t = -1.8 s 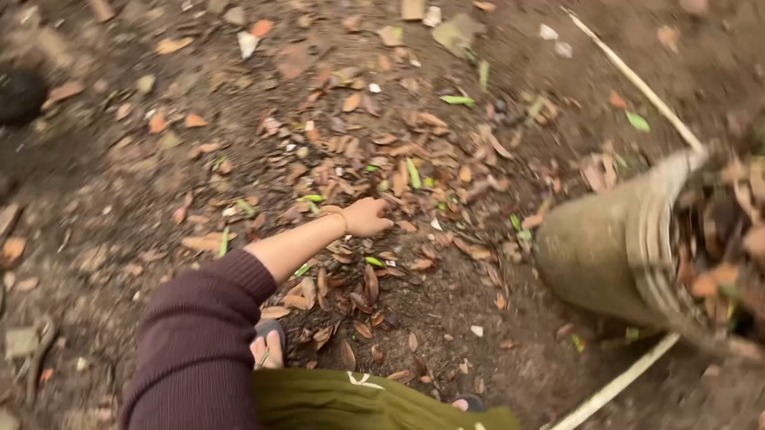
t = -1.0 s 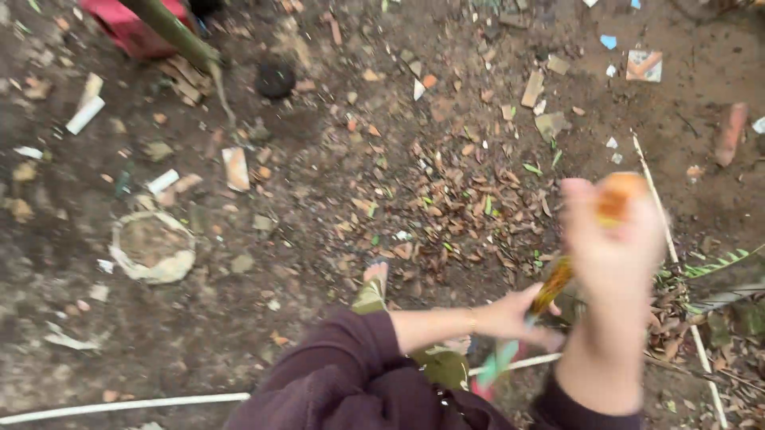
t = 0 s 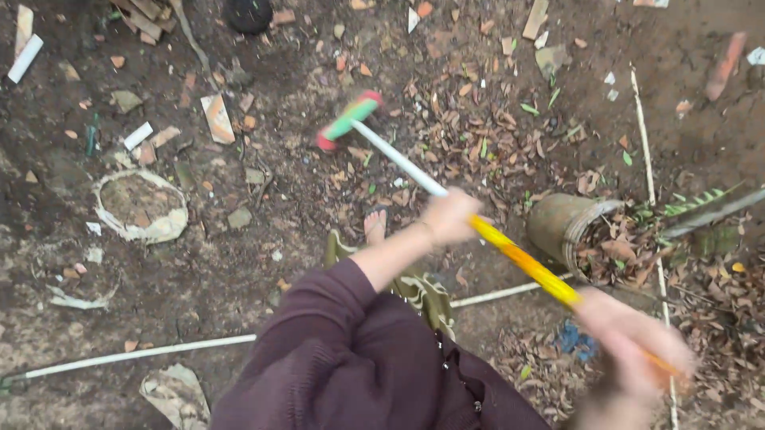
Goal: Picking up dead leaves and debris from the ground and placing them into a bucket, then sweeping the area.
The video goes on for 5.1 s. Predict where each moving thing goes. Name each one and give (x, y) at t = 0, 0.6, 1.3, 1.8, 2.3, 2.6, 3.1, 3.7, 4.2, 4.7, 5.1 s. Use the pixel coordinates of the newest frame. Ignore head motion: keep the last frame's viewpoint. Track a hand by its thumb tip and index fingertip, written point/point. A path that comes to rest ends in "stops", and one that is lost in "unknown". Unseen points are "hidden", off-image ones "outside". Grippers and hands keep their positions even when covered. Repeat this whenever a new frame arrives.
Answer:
broom with yellow and white handle and red-green head: (440, 195) (433, 267) (476, 336) (498, 355) (519, 383) outside outside (314, 214) stops
left hand: (481, 224)/(464, 220) (460, 280)/(459, 274) (497, 335)/(506, 318) (511, 349)/(520, 337) (528, 370)/(536, 358) outside outside outside outside outside outside
right hand: (593, 330)/(583, 326) (551, 396)/(553, 391) outside outside outside outside outside outside outside outside outside

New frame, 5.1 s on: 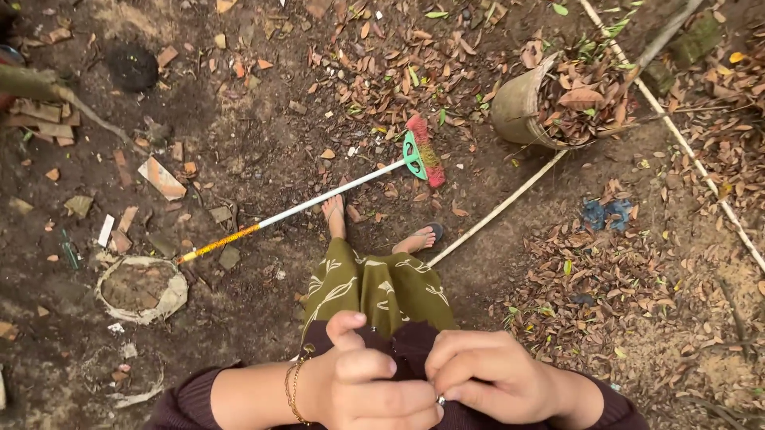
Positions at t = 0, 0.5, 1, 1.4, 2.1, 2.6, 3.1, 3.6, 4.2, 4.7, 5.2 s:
broom with yellow and white handle and red-green head: (281, 216) (281, 216) (295, 213) (275, 199) (422, 35) (372, 43) (385, 84) (370, 128) (381, 147) (423, 199) (457, 252)
left hand: (416, 401)/(426, 409) (374, 269)/(380, 263) (304, 186)/(308, 188) (312, 179)/(319, 180) (438, 36)/(433, 29) (445, 63)/(429, 64) (444, 100)/(429, 108) (414, 136)/(408, 137) (413, 165)/(416, 159) (448, 226)/(448, 210) (472, 278)/(477, 262)
right hand: (449, 393)/(444, 395) (403, 280)/(402, 265) (384, 183)/(386, 188) (387, 178)/(388, 176) (651, 27)/(667, 18) (453, 114)/(461, 114) (480, 148)/(484, 154) (462, 203)/(463, 202) (449, 268)/(448, 274) (512, 357)/(511, 358) outside

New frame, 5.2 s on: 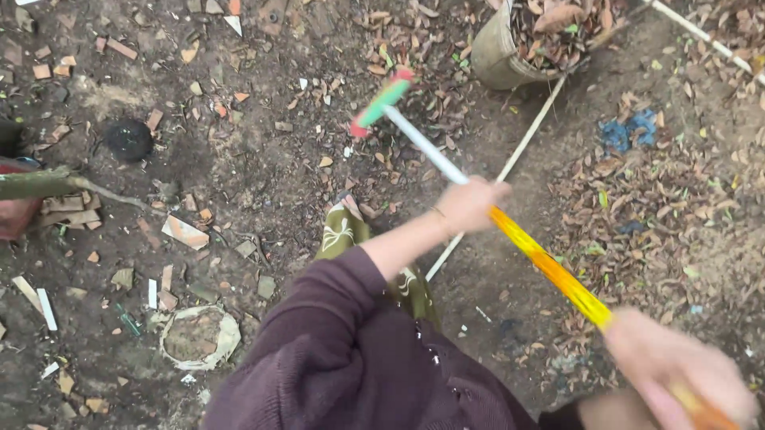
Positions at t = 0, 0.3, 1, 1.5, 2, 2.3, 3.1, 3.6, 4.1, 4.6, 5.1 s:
broom with yellow and white handle and red-green head: (466, 188) (438, 215) (486, 272) outside outside outside outside outside outside outside outside
left hand: (495, 217)/(496, 200) (455, 227)/(455, 221) (495, 269)/(502, 258) (511, 37)/(490, 31) outside outside outside outside outside outside outside
right hand: (607, 358)/(609, 348) (544, 329)/(549, 332) outside (519, 56)/(538, 77) outside outside outside outside outside outside outside

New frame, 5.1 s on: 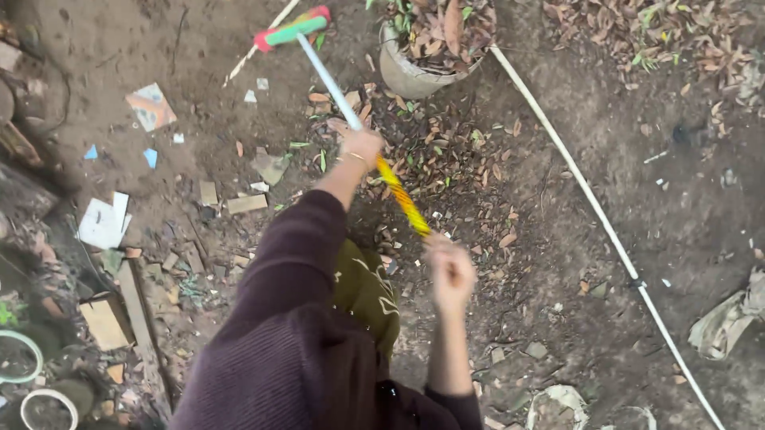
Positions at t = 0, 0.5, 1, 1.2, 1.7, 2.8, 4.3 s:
broom with yellow and white handle and red-green head: (365, 139) (398, 192) (401, 235) (407, 239) (412, 194) (520, 281) outside
left hand: (378, 163)/(383, 151) (425, 218)/(424, 210) (427, 252)/(432, 245) (425, 256)/(427, 247) (422, 201)/(430, 191) (518, 278)/(518, 275) (760, 199)/outside
right hand: (444, 256)/(443, 258) (542, 382)/(535, 381) outside (587, 420)/(581, 409) (498, 351)/(504, 340) outside outside

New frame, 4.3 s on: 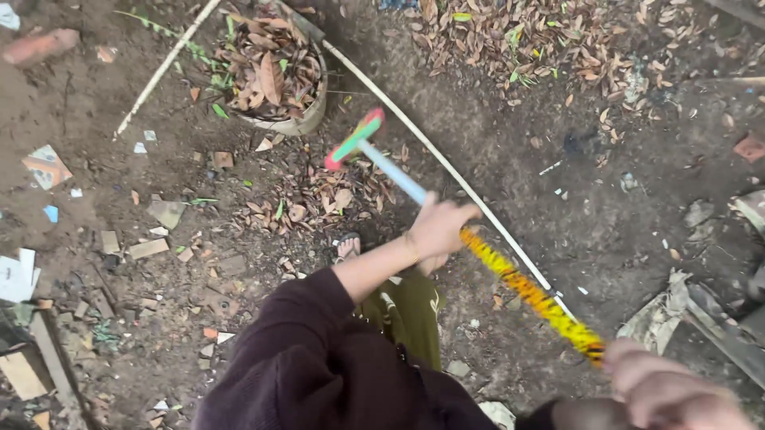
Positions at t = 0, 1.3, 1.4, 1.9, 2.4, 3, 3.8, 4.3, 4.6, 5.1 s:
broom with yellow and white handle and red-green head: (440, 214) (461, 50) (476, 67) (425, 30) (438, 28) (436, 63) (373, 230) (333, 256) (317, 242) (313, 260)
left hand: (469, 231)/(474, 215) (487, 47)/(472, 64) (496, 55)/(483, 73) (434, 33)/(426, 28) (456, 21)/(446, 37) (458, 55)/(454, 65) (422, 195)/(412, 198) (379, 219)/(371, 221) (359, 210)/(353, 215) (359, 225)/(346, 232)
right hand: (629, 400)/(637, 393) (641, 73)/(633, 78) (655, 74)/(656, 77) (539, 51)/(542, 63) (587, 54)/(587, 54) (582, 89)/(593, 98) (578, 310)/(587, 295) (430, 331)/(432, 331) (446, 291)/(447, 295) (466, 288)/(472, 279)

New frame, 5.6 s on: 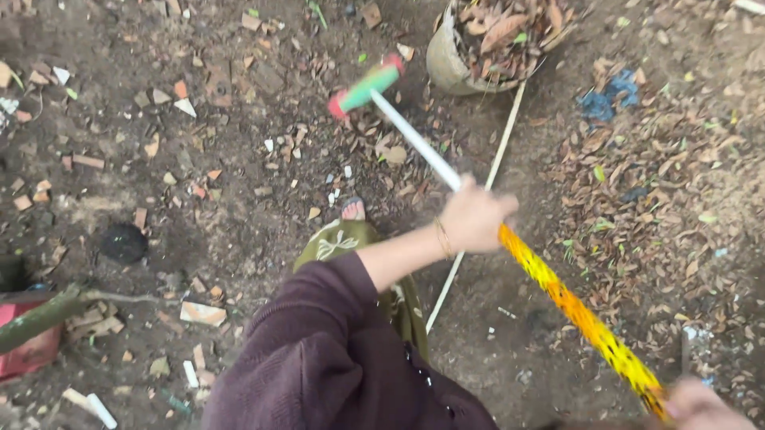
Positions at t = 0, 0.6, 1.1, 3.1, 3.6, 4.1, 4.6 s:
broom with yellow and white handle and red-green head: (472, 201) (475, 193) (439, 173) hidden (543, 155) (494, 216) (494, 216)
pile of dead brown leaves: (382, 141) (382, 141) (382, 141) (382, 141) (382, 141) (382, 141) (404, 136)
left hand: (498, 222)/(488, 215) (493, 223)/(495, 210) (457, 196)/(456, 188) (414, 272)/(416, 271) (417, 253)/(406, 262) (389, 128)/(374, 124) (397, 137)/(395, 138)
right hand: (664, 409)/(665, 409) (734, 383)/(726, 371) (573, 331)/(575, 323) unknown

